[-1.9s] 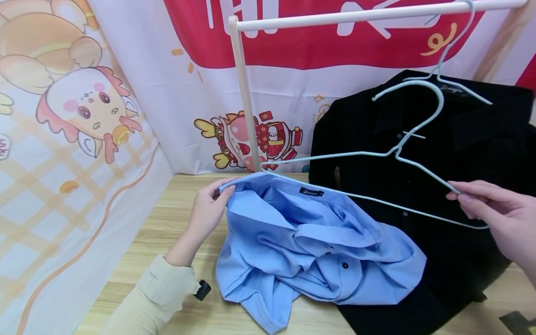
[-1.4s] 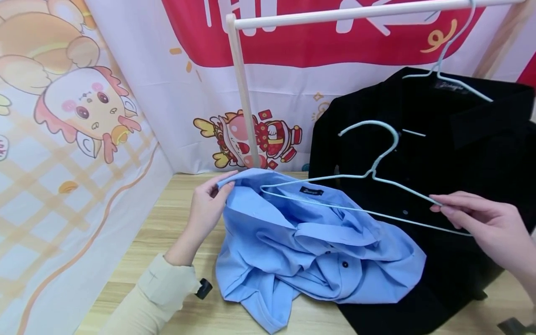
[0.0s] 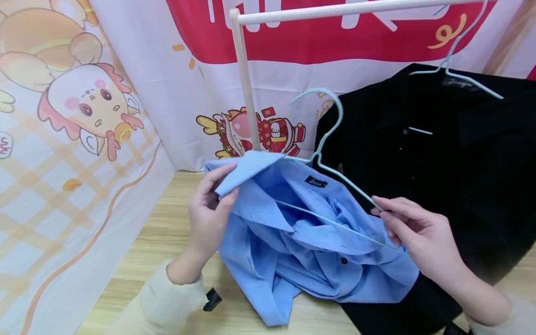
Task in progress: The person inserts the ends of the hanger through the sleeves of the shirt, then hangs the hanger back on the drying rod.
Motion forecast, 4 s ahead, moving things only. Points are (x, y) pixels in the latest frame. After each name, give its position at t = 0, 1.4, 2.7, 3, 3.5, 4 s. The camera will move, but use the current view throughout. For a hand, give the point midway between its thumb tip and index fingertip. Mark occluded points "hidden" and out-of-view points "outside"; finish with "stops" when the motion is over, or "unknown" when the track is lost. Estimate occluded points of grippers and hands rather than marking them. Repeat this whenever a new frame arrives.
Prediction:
light blue button-up shirt: (308, 238) (303, 248) (304, 247) (304, 246) (304, 242) (305, 238)
pale teal wire hanger: (315, 165) (295, 185) (277, 174) (277, 173) (275, 167) (272, 162)
left hand: (234, 177) (235, 188) (222, 189) (222, 189) stops
right hand: (374, 209) (354, 214) (357, 224) (353, 226) (364, 219) (386, 201)

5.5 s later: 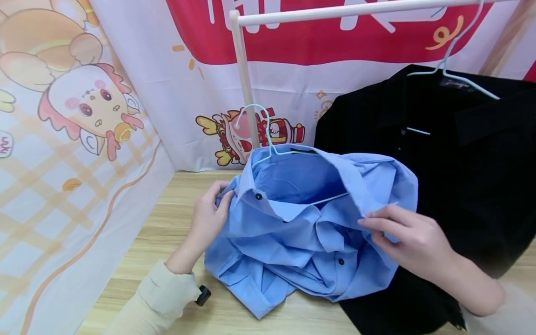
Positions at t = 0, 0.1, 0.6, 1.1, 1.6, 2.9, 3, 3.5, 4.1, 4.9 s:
light blue button-up shirt: (306, 228) (307, 227) (313, 227) (305, 200) (308, 216) (329, 229) (325, 228) (326, 233) (333, 233) (353, 227)
pale teal wire hanger: (274, 154) (276, 155) (297, 162) (261, 130) (275, 145) (258, 146) (262, 149) (282, 155) (295, 160) (352, 140)
left hand: (230, 190) (231, 191) (246, 195) (219, 178) (227, 181) (218, 180) (220, 180) (231, 180) (245, 175) (254, 173)
right hand: (362, 227) (356, 232) (339, 217) (355, 192) (365, 196) unknown

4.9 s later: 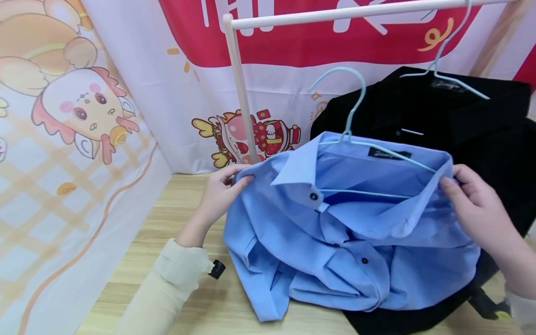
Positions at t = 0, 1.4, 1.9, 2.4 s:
light blue button-up shirt: (348, 227) (381, 176) (363, 177) (352, 186)
pale teal wire hanger: (346, 141) (405, 50) (373, 56) (355, 72)
left hand: (249, 175) (242, 131) stops
right hand: (433, 180) (529, 86) (472, 91) (440, 105)

